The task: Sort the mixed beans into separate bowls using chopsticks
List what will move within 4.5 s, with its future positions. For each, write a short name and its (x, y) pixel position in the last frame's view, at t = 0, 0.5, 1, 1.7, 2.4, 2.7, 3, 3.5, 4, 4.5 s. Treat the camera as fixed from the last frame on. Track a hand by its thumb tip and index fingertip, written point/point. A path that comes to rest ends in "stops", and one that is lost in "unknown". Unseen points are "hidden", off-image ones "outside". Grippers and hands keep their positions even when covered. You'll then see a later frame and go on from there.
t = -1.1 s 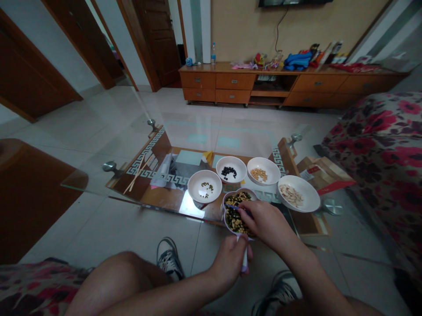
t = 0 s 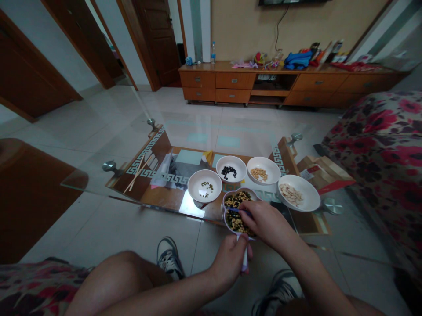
purple tweezers: (240, 211) (242, 200) (234, 194) (246, 206) (243, 209) (243, 209) (243, 209) (249, 200) (248, 185) (255, 187)
right hand: (242, 212)/(241, 215) (244, 201)/(241, 202) (234, 196)/(232, 196) (249, 207)/(248, 209) (247, 212)/(245, 214) (247, 212)/(245, 213) (247, 211)/(245, 215) (249, 200)/(245, 202) (248, 186)/(246, 187) (254, 188)/(252, 188)

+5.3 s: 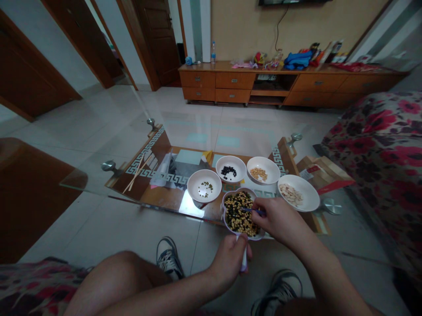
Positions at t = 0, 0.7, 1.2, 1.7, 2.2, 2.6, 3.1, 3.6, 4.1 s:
purple tweezers: (253, 211) (252, 210) (252, 210) (243, 196) (237, 192) (249, 203) (245, 217) (243, 220) (241, 220)
right hand: (254, 211)/(254, 215) (253, 212)/(252, 216) (253, 209)/(252, 214) (242, 198)/(238, 198) (237, 194)/(234, 195) (250, 204)/(248, 206) (248, 218)/(248, 225) (248, 223)/(247, 229) (246, 223)/(246, 229)

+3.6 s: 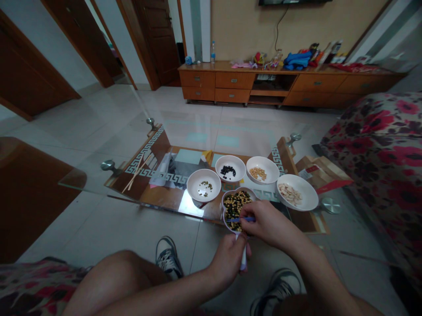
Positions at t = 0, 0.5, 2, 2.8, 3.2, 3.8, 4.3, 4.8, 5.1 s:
purple tweezers: (242, 219) (241, 220) (243, 197) (241, 218) (240, 219) (240, 218) (241, 215) (236, 195) (230, 193)
right hand: (247, 223)/(246, 228) (245, 222)/(246, 228) (241, 197)/(236, 196) (244, 219)/(245, 227) (243, 220)/(243, 226) (243, 220)/(244, 227) (243, 216)/(243, 223) (234, 197)/(231, 197) (230, 195)/(227, 194)

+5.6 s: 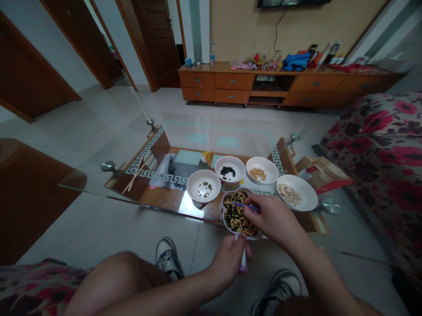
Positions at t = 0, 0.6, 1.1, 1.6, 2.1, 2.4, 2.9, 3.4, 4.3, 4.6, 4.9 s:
purple tweezers: (245, 205) (244, 219) (243, 219) (243, 219) (244, 211) (244, 203) (231, 192) (245, 194) (252, 211) stops
right hand: (248, 207)/(246, 209) (247, 219)/(246, 225) (246, 220)/(245, 226) (245, 220)/(246, 226) (245, 212)/(242, 216) (243, 204)/(239, 206) (231, 193)/(228, 194) (243, 195)/(239, 194) (253, 212)/(253, 215) stops

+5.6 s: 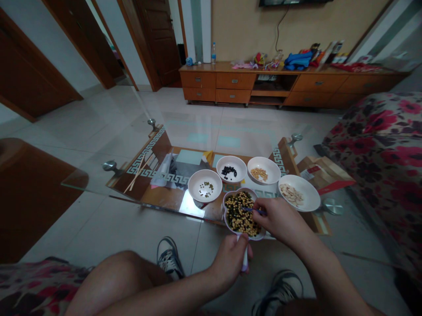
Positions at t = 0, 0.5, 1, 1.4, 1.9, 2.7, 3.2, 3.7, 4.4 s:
purple tweezers: (255, 210) (254, 209) (239, 198) (229, 193) (249, 206) (251, 215) stops
right hand: (255, 211)/(255, 214) (255, 210)/(255, 215) (239, 198)/(237, 200) (230, 195)/(229, 197) (251, 206)/(250, 208) (253, 216)/(253, 220) stops

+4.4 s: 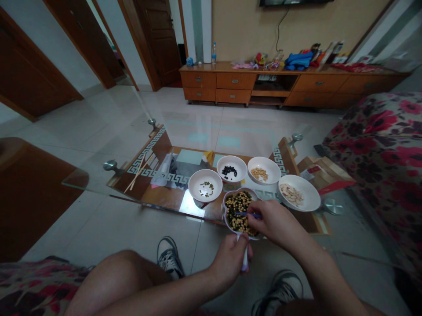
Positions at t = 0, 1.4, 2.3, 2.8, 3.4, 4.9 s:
purple tweezers: (249, 214) (251, 195) (259, 207) (259, 208) (260, 209) (262, 193)
right hand: (250, 215)/(251, 221) (249, 196)/(245, 196) (258, 208)/(260, 212) (259, 209)/(260, 213) (259, 209)/(260, 214) (262, 193)/(260, 196)

